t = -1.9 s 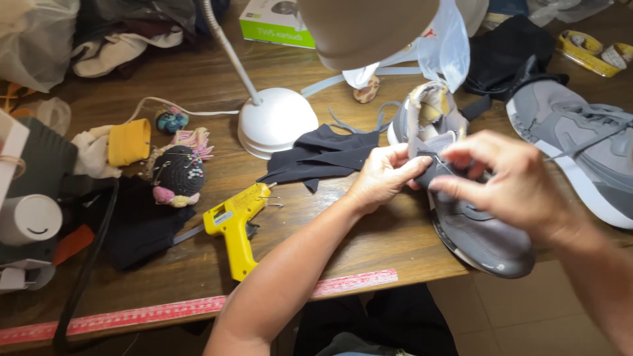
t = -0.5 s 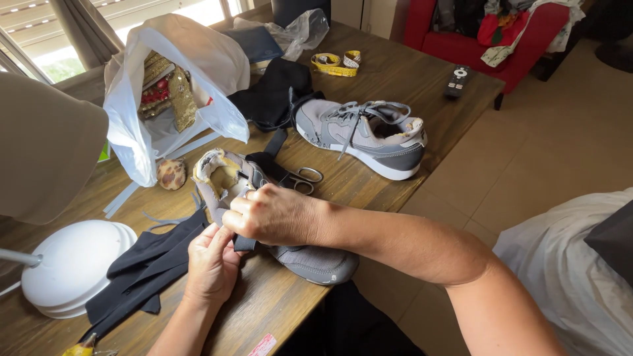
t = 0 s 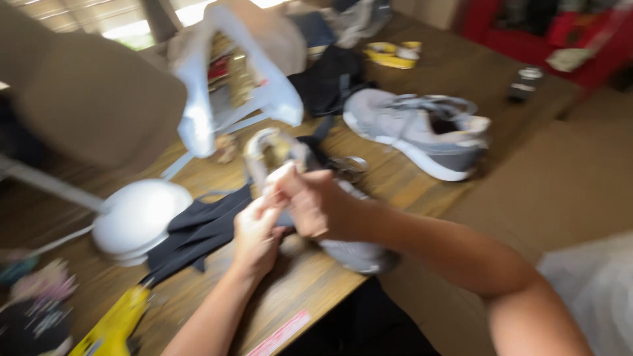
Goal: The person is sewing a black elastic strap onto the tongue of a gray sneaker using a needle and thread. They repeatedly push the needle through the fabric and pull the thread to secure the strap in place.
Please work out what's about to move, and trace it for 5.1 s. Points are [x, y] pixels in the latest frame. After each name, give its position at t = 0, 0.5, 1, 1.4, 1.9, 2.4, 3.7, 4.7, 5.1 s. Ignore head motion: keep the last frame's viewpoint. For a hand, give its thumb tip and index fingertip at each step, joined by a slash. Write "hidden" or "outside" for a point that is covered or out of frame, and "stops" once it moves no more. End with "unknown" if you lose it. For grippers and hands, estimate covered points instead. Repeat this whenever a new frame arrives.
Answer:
gray sneaker: [318, 206] [326, 202] [321, 207] [318, 208] [327, 219] [327, 217] [325, 217] [323, 214] [332, 211]
black elastic strap: [286, 219] [313, 195] [307, 212] [303, 212] [319, 219] [316, 217] [318, 219] [314, 214] [306, 222]
sewing needle with thread: hidden [318, 149] [284, 197] [291, 199] [308, 199] [305, 199] [304, 201] [287, 197] hidden
left hand: [283, 204]/[283, 199] [289, 202]/[292, 197] [287, 206]/[290, 202] [285, 206]/[290, 203] [290, 204]/[299, 197] [291, 203]/[300, 195] [290, 202]/[296, 204] [289, 204]/[297, 199] [294, 205]/[298, 196]
right hand: [288, 204]/[277, 201] [356, 102]/[355, 116] [291, 179]/[279, 185] [299, 191]/[295, 193] [315, 195]/[313, 193] [310, 192]/[311, 194] [309, 195]/[307, 198] [291, 199]/[288, 191] [291, 198]/[294, 201]

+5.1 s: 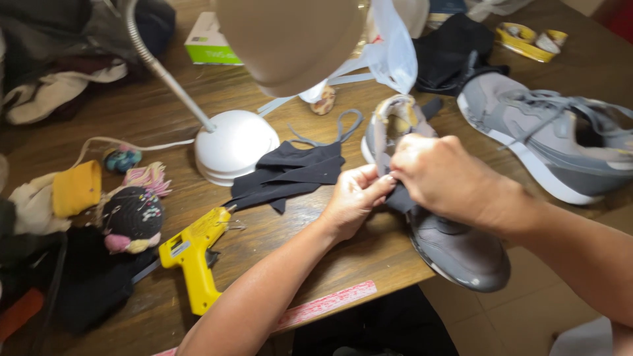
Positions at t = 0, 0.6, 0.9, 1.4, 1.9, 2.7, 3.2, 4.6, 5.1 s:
black elastic strap: [400, 200] [447, 114] [446, 113] [445, 113] [452, 114] [407, 237] [405, 232] stops
sewing needle with thread: hidden hidden hidden hidden hidden hidden [426, 121] [412, 176] [410, 179]
right hand: [401, 171]/[402, 175] [390, 172]/[398, 174] [393, 180]/[401, 168] [384, 175]/[391, 174] [392, 218]/[410, 179] [395, 175]/[392, 169] [437, 90]/[432, 104] [427, 174]/[421, 169] [419, 176]/[416, 177]

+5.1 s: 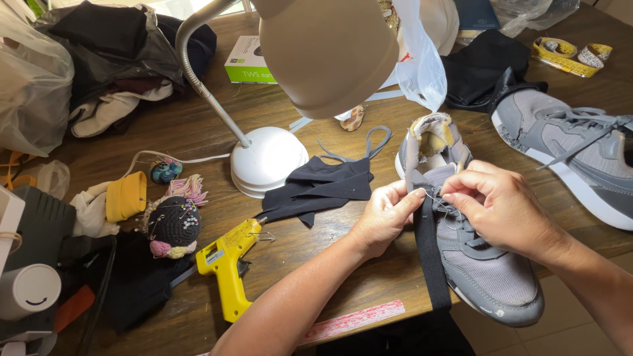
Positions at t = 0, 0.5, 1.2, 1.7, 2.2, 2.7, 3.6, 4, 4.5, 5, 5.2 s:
gray sneaker: [465, 222] [466, 221] [466, 219] [466, 219] [465, 218] [466, 218] [470, 226] [469, 229] [461, 200] [477, 197] [472, 200]
black elastic strap: [429, 249] [430, 249] [433, 249] [434, 248] [433, 251] [433, 255] [439, 262] [436, 258] [422, 208] [458, 250] [448, 233]
sewing needle with thread: [438, 198] [437, 198] [433, 194] [443, 197] [429, 195] [428, 194] [448, 187] [452, 204] [458, 228] [446, 289] [435, 265]
left hand: [424, 193]/[431, 194] [426, 194]/[434, 192] [427, 196]/[435, 191] [428, 195]/[438, 189] [428, 194]/[436, 189] [428, 195]/[431, 190] [433, 198]/[433, 202] [433, 200]/[441, 195] [421, 183]/[420, 185] [439, 195]/[438, 196] [435, 194]/[438, 188]
right hand: [448, 195]/[444, 196] [445, 196]/[442, 196] [436, 194]/[440, 187] [460, 190]/[457, 194] [438, 195]/[442, 191] [430, 191]/[431, 188] [431, 194]/[439, 189] [447, 196]/[446, 195] [450, 262]/[435, 249] [453, 347]/outside [464, 300]/[450, 309]

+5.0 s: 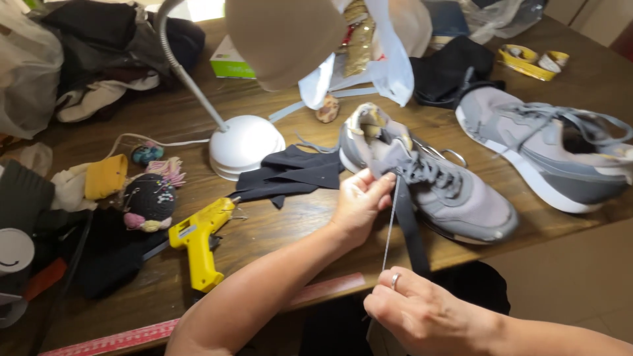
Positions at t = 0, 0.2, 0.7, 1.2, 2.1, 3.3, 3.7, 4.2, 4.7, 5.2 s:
gray sneaker: [427, 178] [424, 181] [419, 190] [418, 189] [415, 186] [411, 186] [410, 185] [412, 184] [419, 182] [417, 184]
black elastic strap: [410, 227] [403, 213] [402, 231] [400, 228] [398, 227] [403, 228] [404, 229] [403, 226] [408, 223] [407, 223]
sewing needle with thread: [387, 252] [378, 231] [404, 178] [402, 176] [397, 171] [386, 185] [373, 183] [349, 181] [516, 174] [397, 170]
right hand: [388, 302]/[386, 315] [400, 260]/[390, 270] [420, 171]/[409, 168] [427, 170]/[409, 168] [409, 168]/[401, 163] [389, 179]/[387, 178] [392, 171]/[387, 177] [373, 171]/[375, 189] [523, 150]/[521, 128] [417, 162]/[398, 163]

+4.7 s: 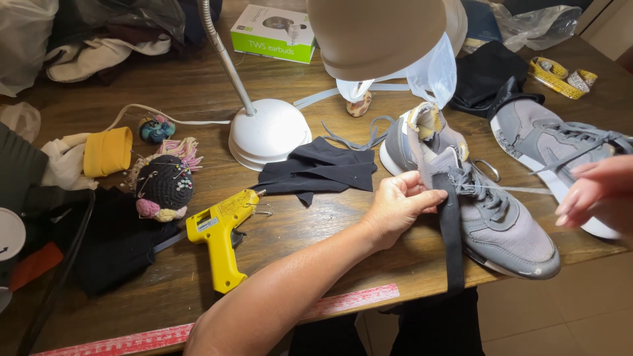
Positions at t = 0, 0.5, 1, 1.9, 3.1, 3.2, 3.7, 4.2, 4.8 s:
sewing needle with thread: [542, 192] [452, 182] [456, 188] [449, 187] [452, 187] [451, 187] [456, 185] [456, 187] hidden
left hand: [444, 195]/[440, 188] [444, 196]/[444, 184] [445, 199]/[444, 187] [436, 189]/[441, 189] [435, 190]/[443, 183] [436, 190]/[442, 184] [439, 189]/[432, 196] [438, 189]/[427, 193] [443, 192]/[442, 190]
right hand: [552, 168]/[554, 147] [477, 176]/[456, 175] [489, 184]/[462, 183] [454, 189]/[453, 184] [460, 181]/[464, 183] [458, 182]/[463, 183] [460, 180]/[462, 176] [454, 178]/[460, 178] [451, 188]/[442, 189]

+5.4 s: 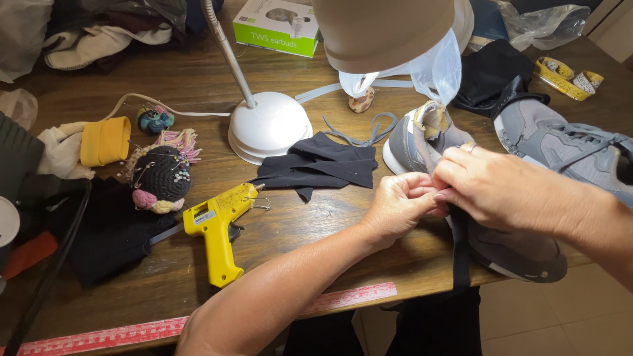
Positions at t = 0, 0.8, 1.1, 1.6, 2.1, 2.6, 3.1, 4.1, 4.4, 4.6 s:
gray sneaker: [471, 198] [468, 202] [470, 201] [469, 201] [469, 202] [475, 219] [469, 201] stops
black elastic strap: [461, 243] [453, 244] [446, 239] [446, 240] [439, 242] [440, 245] [441, 238] stops
sewing needle with thread: hidden hidden [426, 169] [415, 164] [400, 157] [377, 146] [445, 174] [543, 178] [463, 175] [449, 179]
left hand: [444, 195]/[442, 190] [436, 187]/[435, 186] [438, 183]/[433, 182] [445, 192]/[438, 178] [439, 190]/[431, 185] [438, 184]/[418, 183] [439, 183]/[439, 175] [439, 184]/[439, 179] [441, 184]/[422, 192] [439, 185]/[421, 192]
right hand: [442, 196]/[452, 189] [426, 179]/[441, 175] [431, 167]/[427, 152] [439, 182]/[439, 177] [398, 174]/[413, 176] [382, 146]/[389, 147] [467, 198]/[459, 176] [589, 163]/[582, 156] [472, 176]/[470, 172] [465, 179]/[454, 175]

